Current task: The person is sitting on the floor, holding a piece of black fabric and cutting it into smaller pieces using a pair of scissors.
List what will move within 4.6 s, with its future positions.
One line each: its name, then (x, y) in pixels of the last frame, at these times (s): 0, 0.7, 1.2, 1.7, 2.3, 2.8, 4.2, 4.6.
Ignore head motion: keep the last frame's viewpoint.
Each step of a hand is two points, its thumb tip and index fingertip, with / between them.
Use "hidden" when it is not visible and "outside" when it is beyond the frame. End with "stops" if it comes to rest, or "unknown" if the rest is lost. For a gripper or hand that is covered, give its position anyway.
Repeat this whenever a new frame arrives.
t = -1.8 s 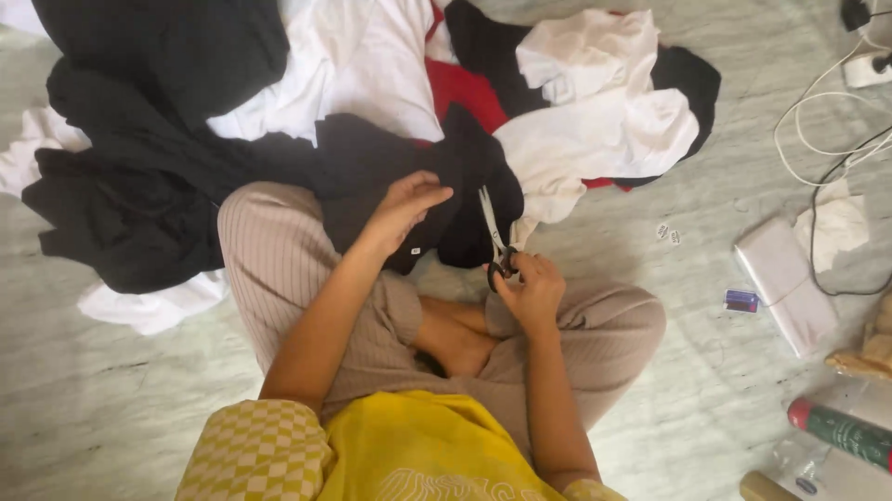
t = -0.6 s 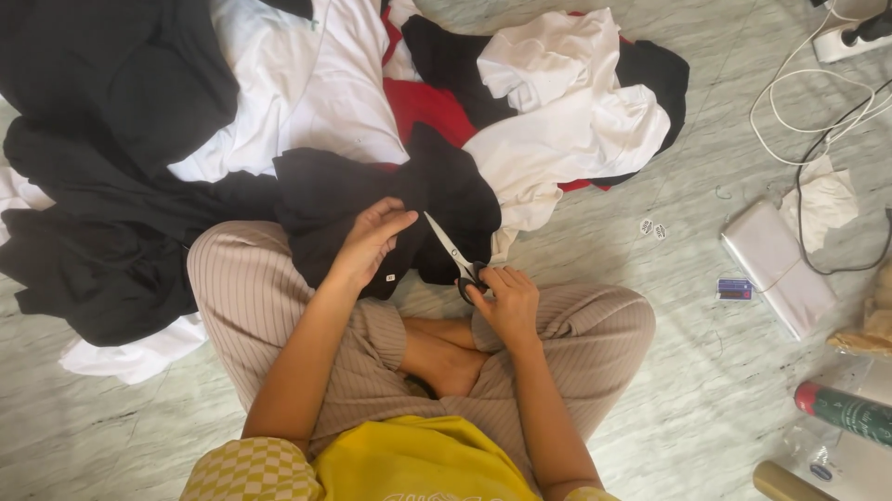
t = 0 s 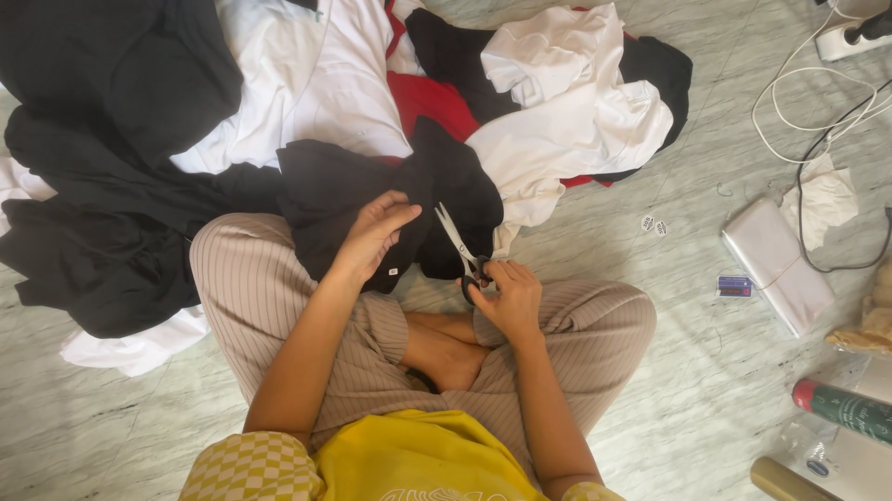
left hand: (416, 210)/(408, 207) (417, 209)/(408, 207) (417, 210)/(409, 207) (418, 211)/(409, 208) (417, 211)/(409, 208) (417, 210)/(408, 207) (420, 197)/(414, 189) (417, 201)/(416, 196)

